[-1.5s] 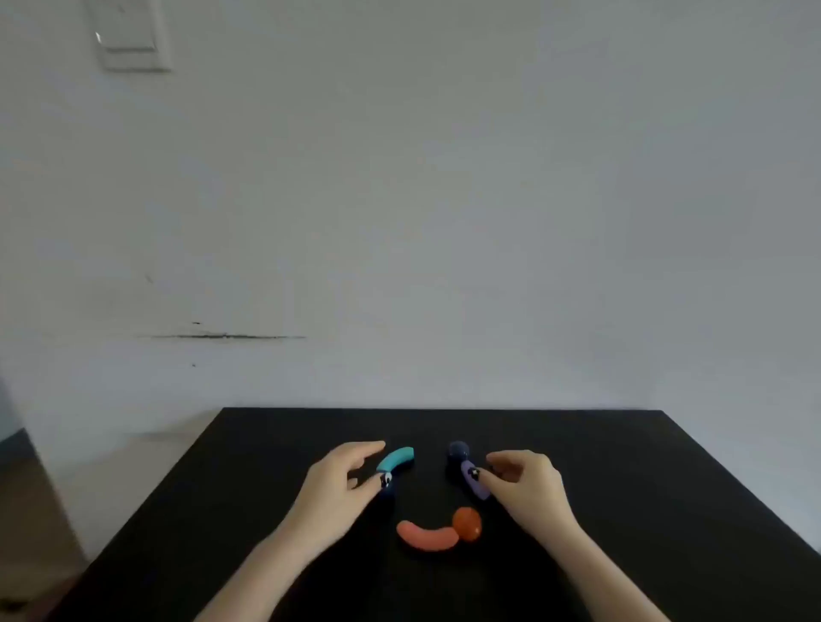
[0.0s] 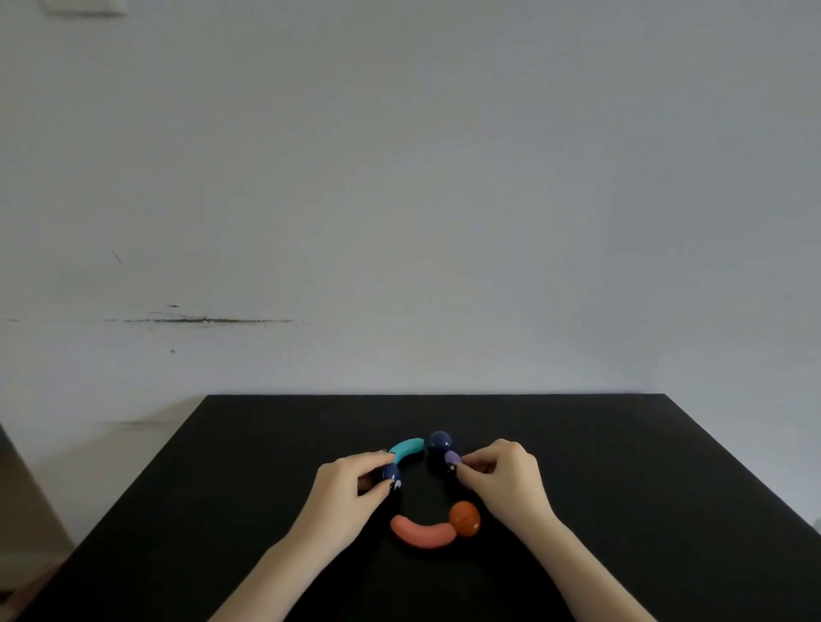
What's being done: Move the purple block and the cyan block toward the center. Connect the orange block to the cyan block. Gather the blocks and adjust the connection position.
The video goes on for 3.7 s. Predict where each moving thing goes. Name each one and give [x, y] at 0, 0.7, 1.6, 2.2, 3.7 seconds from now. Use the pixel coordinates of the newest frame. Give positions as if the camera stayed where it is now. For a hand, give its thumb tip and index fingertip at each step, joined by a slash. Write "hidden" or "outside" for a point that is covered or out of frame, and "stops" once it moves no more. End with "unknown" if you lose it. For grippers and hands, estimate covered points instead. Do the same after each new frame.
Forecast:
orange curved block with orange ball: [436, 535] [436, 535] [433, 527] [426, 516] [434, 515]
left hand: [391, 486]/[396, 450] [387, 488]/[395, 448] [383, 474]/[390, 449] [383, 474]/[391, 450] [445, 517]/[440, 516]
right hand: [448, 455]/[455, 465] [455, 458]/[471, 439] [435, 535]/[419, 515] [428, 523]/[413, 503] [438, 461]/[451, 480]

